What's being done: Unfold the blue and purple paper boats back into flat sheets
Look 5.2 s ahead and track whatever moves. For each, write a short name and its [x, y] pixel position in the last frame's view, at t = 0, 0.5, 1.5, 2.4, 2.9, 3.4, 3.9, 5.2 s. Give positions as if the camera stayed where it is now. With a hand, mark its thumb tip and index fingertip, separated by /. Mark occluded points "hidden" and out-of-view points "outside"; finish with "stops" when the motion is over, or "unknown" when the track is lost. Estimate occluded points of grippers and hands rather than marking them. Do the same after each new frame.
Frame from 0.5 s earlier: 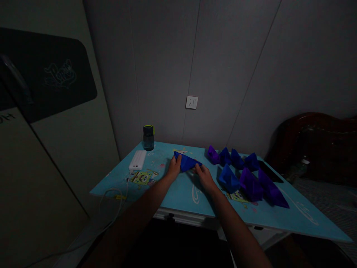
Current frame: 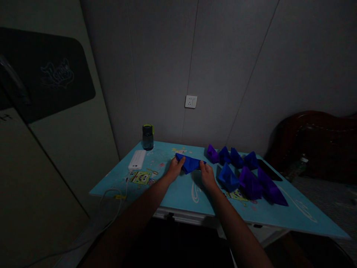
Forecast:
dark blue folded paper boat: [190, 165] [191, 165] [196, 168] [196, 173] [196, 173] [199, 171] [199, 166] [188, 164]
left hand: [185, 157]/[185, 155] [186, 158]/[187, 160] [193, 167]/[191, 165] [196, 172]/[193, 174] [196, 170]/[192, 176] [195, 171]/[193, 176] [193, 167]/[191, 175] [191, 166]/[190, 162]
right hand: [199, 163]/[195, 167] [202, 160]/[199, 167] [198, 163]/[199, 166] [200, 162]/[200, 171] [201, 162]/[199, 170] [208, 158]/[202, 162] [208, 157]/[204, 157] [193, 165]/[189, 164]

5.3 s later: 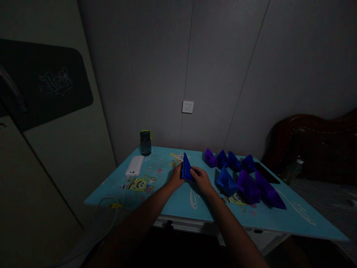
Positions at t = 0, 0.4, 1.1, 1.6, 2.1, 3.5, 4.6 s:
left hand: [189, 173]/[188, 167] [192, 173]/[191, 167] [191, 169]/[191, 169] [187, 165]/[190, 170] [189, 170]/[188, 158] [194, 176]/[189, 158] [194, 173]/[189, 163]
right hand: [190, 170]/[187, 168] [190, 171]/[190, 170] [191, 170]/[192, 172] [192, 168]/[193, 175] [195, 167]/[193, 175] [194, 169]/[194, 166] [195, 167]/[194, 167]

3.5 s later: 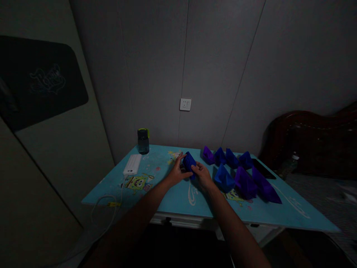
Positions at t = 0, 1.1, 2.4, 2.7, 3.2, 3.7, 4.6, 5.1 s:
left hand: [192, 174]/[186, 156] [191, 170]/[187, 160] [191, 169]/[186, 162] [190, 168]/[184, 160] [189, 166]/[183, 159] [189, 167]/[183, 160] [181, 170]/[185, 165] [181, 171]/[189, 164]

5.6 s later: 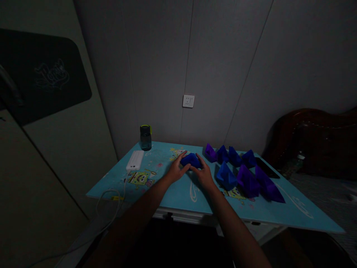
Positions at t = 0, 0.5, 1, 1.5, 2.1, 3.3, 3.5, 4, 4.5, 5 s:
dark blue folded paper boat: [191, 161] [189, 165] [188, 167] [188, 169] [188, 169] [190, 170] [190, 171] stops
left hand: [189, 165]/[187, 152] [189, 164]/[190, 161] [188, 162]/[189, 162] [187, 160]/[187, 164] [187, 160]/[189, 158] [190, 165]/[189, 168] [191, 165]/[190, 168] [191, 165]/[190, 167] [190, 163]/[191, 166] unknown
right hand: [191, 166]/[195, 154] [189, 168]/[190, 164] [191, 166]/[188, 164] [190, 167]/[188, 164] [190, 165]/[189, 164] [194, 163]/[191, 165] [194, 163]/[192, 166] [193, 163]/[191, 165] [195, 161]/[194, 163] [196, 161]/[194, 162]

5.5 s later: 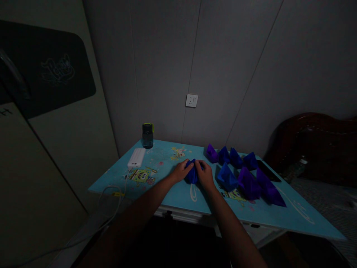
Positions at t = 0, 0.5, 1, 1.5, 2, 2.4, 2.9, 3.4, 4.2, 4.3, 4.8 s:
dark blue folded paper boat: [192, 173] [193, 171] [194, 168] [197, 166] [200, 167] [195, 157] [195, 157] [200, 159] [192, 161] [190, 162] [193, 164]
left hand: [193, 163]/[190, 168] [192, 161]/[191, 166] [189, 158]/[191, 162] [189, 157]/[190, 159] [199, 173]/[189, 163] [196, 166]/[184, 160] [196, 168]/[186, 162] [193, 166]/[190, 162] [184, 154]/[190, 159] [182, 154]/[188, 158] [187, 157]/[194, 160]
right hand: [196, 161]/[194, 163] [198, 160]/[196, 169] [203, 159]/[199, 166] [216, 158]/[207, 160] [222, 159]/[212, 161] unknown

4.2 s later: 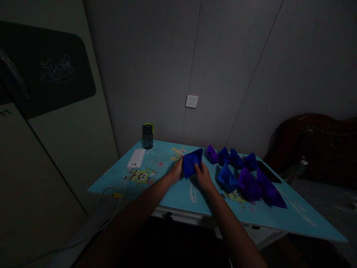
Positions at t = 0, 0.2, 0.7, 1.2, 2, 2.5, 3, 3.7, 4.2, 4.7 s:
left hand: [184, 155]/[190, 159] [182, 154]/[188, 159] [187, 157]/[194, 161] [194, 165]/[197, 159] [195, 167]/[196, 169] [191, 162]/[195, 170] [187, 158]/[194, 176] unknown
right hand: [195, 164]/[194, 160] [192, 165]/[191, 161] [192, 167]/[193, 165] [193, 168]/[193, 166] [195, 167]/[195, 172] [195, 163]/[195, 169] [193, 166]/[193, 170] [190, 169]/[194, 177] [187, 172]/[190, 178] unknown

